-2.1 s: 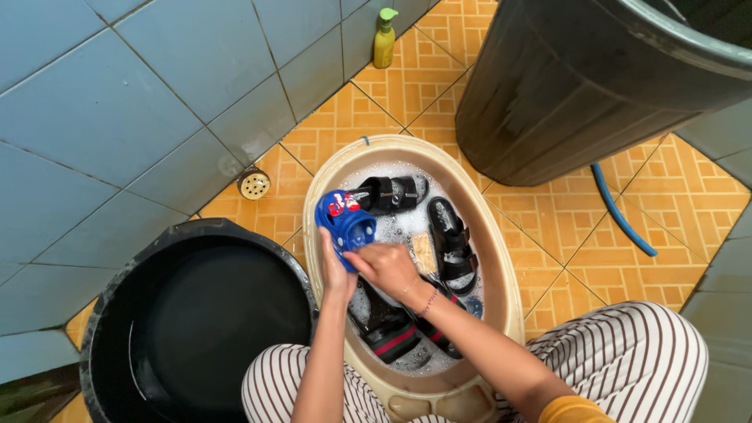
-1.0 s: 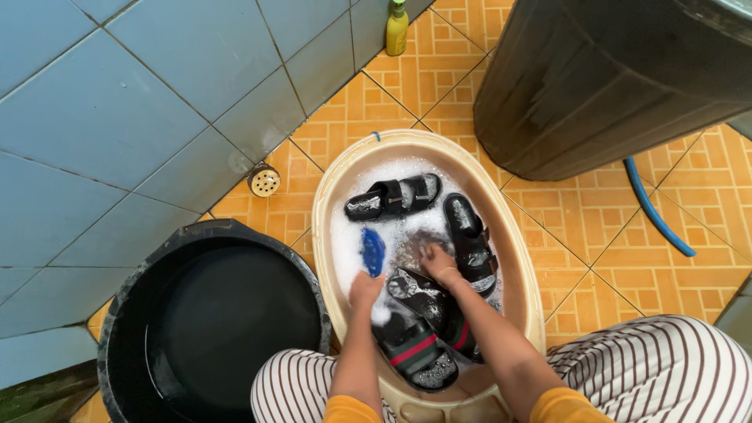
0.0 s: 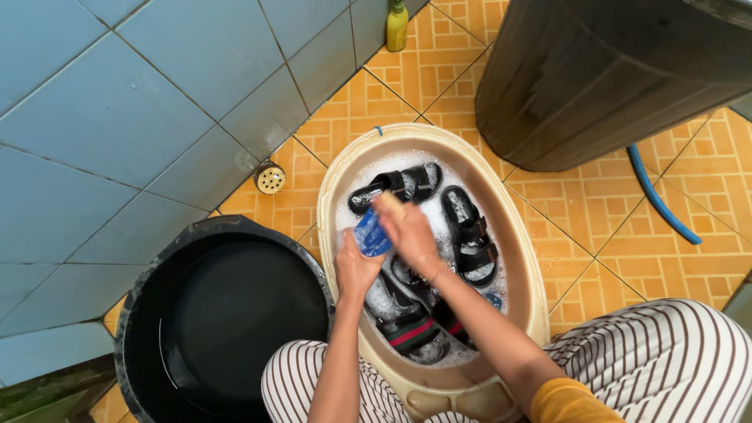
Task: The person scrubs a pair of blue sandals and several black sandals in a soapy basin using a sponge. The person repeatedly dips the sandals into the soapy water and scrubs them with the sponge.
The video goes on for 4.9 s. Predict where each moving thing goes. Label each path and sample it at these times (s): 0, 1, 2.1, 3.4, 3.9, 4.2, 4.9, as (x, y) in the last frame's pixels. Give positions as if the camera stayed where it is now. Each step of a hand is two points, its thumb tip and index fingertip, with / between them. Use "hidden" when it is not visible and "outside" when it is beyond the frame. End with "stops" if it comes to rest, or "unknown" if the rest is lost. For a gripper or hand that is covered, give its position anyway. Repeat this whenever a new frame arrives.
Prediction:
small blue clog sandal: (372, 233) (368, 233) (293, 274) (205, 350) stops
small blue clog sandal: (492, 302) (492, 302) (492, 302) (492, 302) (454, 333) (457, 331) (407, 234)
tan scrubbing sponge: (390, 206) (386, 216) (415, 249) (466, 281) (461, 301) (461, 297) (404, 260)
black slide sandal with red stripe: (437, 305) (437, 305) (437, 305) (427, 272) (427, 271) (427, 269) (430, 296)
left hand: (380, 246)/(358, 233) (385, 250)/(356, 225) (309, 282)/(269, 262) (418, 272)/(408, 255) (432, 290)/(431, 263) (427, 291)/(427, 265) (402, 267)/(398, 263)
right hand: (384, 222)/(376, 203) (380, 225)/(384, 209) (409, 256)/(422, 240) (461, 290)/(473, 281) (454, 327)/(459, 296) (468, 326)/(463, 299) (415, 267)/(411, 247)

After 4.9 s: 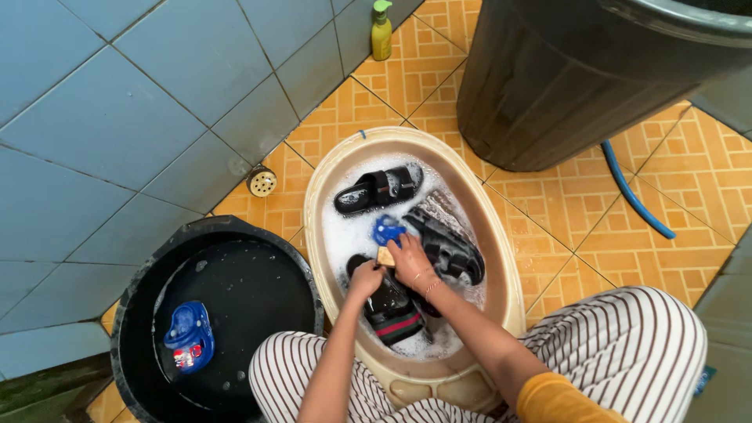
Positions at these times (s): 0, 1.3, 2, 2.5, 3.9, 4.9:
small blue clog sandal: (389, 231) (291, 211) (299, 219) (283, 246) (252, 228) (230, 230)
tan scrubbing sponge: (385, 256) (400, 229) (342, 234) (344, 224) (341, 225) (400, 225)
left hand: (385, 263)/(382, 260) (351, 252)/(336, 224) (352, 246)/(340, 231) (347, 245)/(340, 233) (348, 241)/(335, 229) (324, 234)/(313, 223)
right hand: (397, 263)/(392, 243) (388, 235)/(401, 225) (342, 244)/(352, 219) (342, 241)/(347, 212) (337, 241)/(345, 216) (397, 230)/(406, 229)

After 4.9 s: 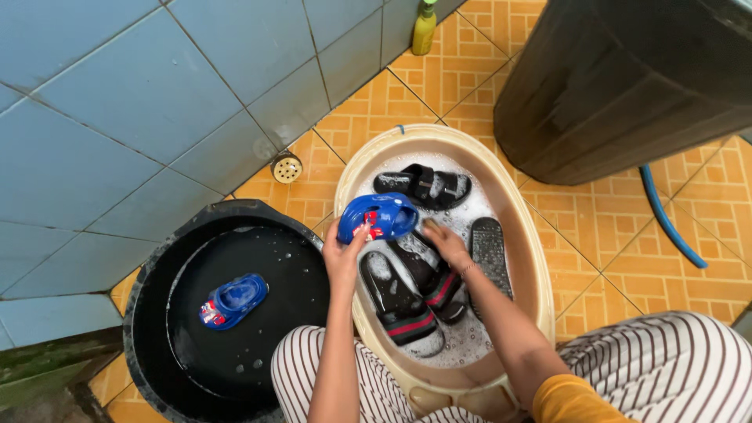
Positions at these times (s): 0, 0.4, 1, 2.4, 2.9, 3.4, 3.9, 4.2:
small blue clog sandal: (378, 217) (377, 235) (394, 240) (389, 246) (389, 236) (384, 242) (391, 241) (382, 243)
tan scrubbing sponge: (429, 226) (416, 197) (426, 228) (396, 229) (429, 227) (398, 219) (412, 214) (384, 230)
left hand: (365, 227)/(353, 214) (363, 224)/(355, 214) (396, 244)/(379, 232) (398, 247)/(387, 232) (386, 246)/(371, 238) (384, 252)/(374, 234) stops
right hand: (427, 230)/(434, 230) (420, 201)/(414, 198) (420, 234)/(432, 225) (394, 239)/(403, 222) (429, 225)/(437, 233) (396, 228)/(406, 213) (406, 221)/(414, 209) (388, 243)/(395, 222)

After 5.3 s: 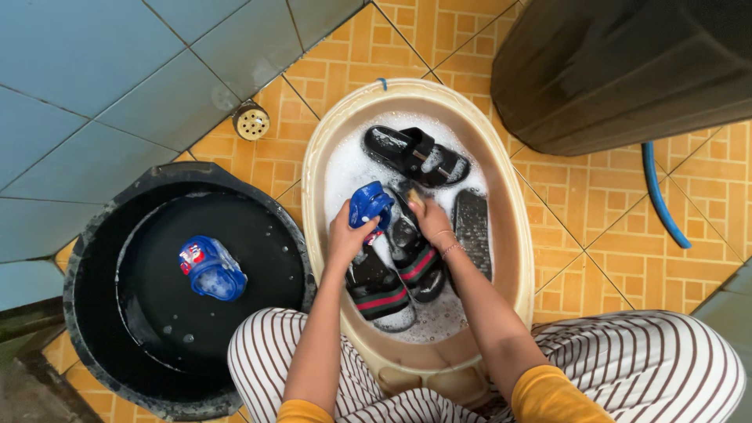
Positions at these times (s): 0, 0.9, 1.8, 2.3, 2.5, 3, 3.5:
tan scrubbing sponge: (415, 200) (372, 200) (410, 174) (421, 165) (383, 188) (394, 191) (398, 185)
left hand: (378, 218)/(364, 201) (369, 220)/(359, 202) (360, 217)/(361, 193) (373, 208)/(362, 187) (370, 211)/(360, 189) (369, 216)/(351, 181) (351, 207)/(334, 181)
right hand: (411, 200)/(421, 200) (374, 215)/(382, 188) (407, 185)/(418, 161) (420, 178)/(427, 158) (386, 206)/(392, 176) (394, 204)/(397, 176) (393, 198)/(399, 168)

